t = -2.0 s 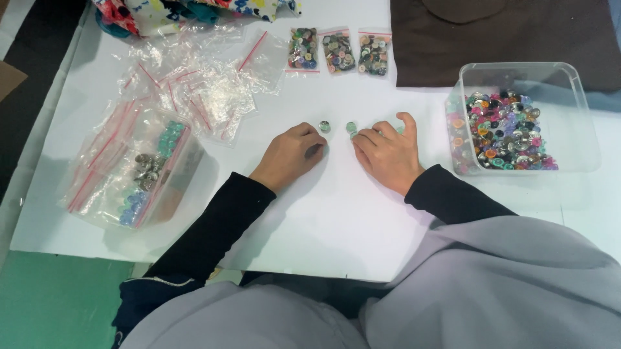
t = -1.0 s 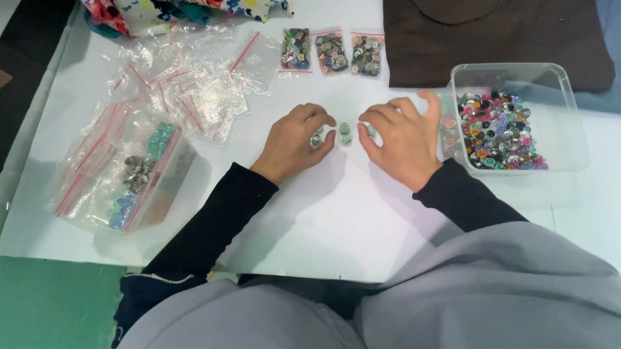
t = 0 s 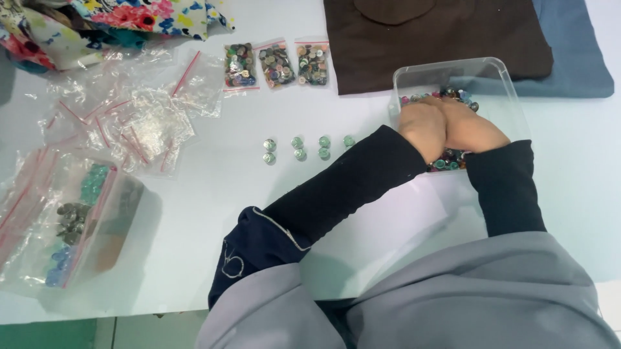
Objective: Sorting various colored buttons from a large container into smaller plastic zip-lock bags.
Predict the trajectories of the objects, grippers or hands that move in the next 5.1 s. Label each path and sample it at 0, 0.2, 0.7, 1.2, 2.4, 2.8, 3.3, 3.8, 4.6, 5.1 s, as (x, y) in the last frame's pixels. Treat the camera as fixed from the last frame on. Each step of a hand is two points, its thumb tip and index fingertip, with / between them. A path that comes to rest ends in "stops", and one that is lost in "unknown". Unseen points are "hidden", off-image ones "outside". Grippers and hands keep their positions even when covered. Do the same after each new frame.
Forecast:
mint and silver button: hidden hidden (454, 107) hidden (438, 78) (271, 118) (236, 146) (235, 146) hidden hidden
small metallic button: hidden hidden hidden hidden (302, 119) (271, 135) (240, 152) (238, 151) hidden hidden
left hand: (428, 115)/(425, 111) (426, 114)/(428, 125) (415, 114)/(416, 116) (417, 132)/(432, 110) (299, 119)/(305, 118) (241, 149)/(237, 140) (235, 153)/(236, 150) (222, 143)/(217, 134) (228, 120)/(226, 116) (213, 112)/(198, 122)
right hand: (419, 133)/(418, 103) (438, 128)/(433, 121) (444, 116)/(432, 113) (434, 117)/(443, 94) (438, 75)/(439, 62) (275, 120)/(276, 119) (237, 142)/(236, 141) (238, 143)/(236, 138) (229, 114)/(224, 94) (257, 107)/(251, 103)

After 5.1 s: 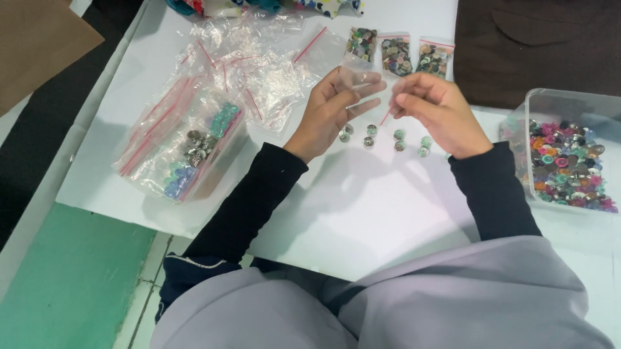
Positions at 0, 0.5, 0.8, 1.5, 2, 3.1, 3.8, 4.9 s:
small clear zip-lock bag: (369, 95) (367, 136) (356, 144) (354, 131) (350, 135) (347, 140) (313, 115) (337, 134)
left hand: (361, 93)/(346, 99) (369, 96)/(396, 122) (368, 112)/(398, 137) (367, 102)/(390, 112) (367, 119)/(378, 113) (357, 112)/(378, 135) (308, 80)/(328, 85) (346, 113)/(364, 110)
right hand: (399, 99)/(394, 94) (395, 124)/(386, 92) (386, 127)/(378, 101) (375, 118)/(372, 102) (380, 120)/(381, 105) (371, 130)/(361, 129) (367, 115)/(362, 99) (372, 110)/(364, 102)

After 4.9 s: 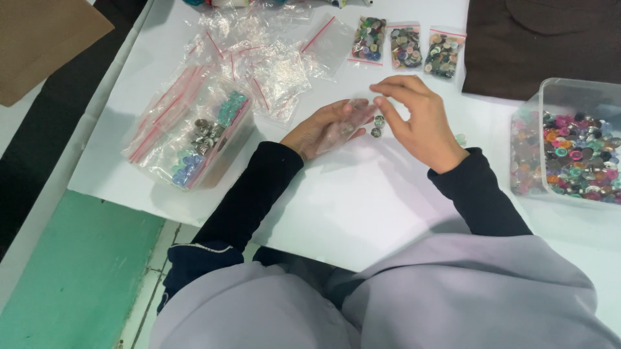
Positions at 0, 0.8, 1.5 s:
silver-green button: (379, 121) (387, 101) hidden
silver-green button: (376, 133) (392, 103) hidden
right hand: (379, 98)/(371, 90) (387, 112)/(381, 99) (375, 111)/(369, 102)

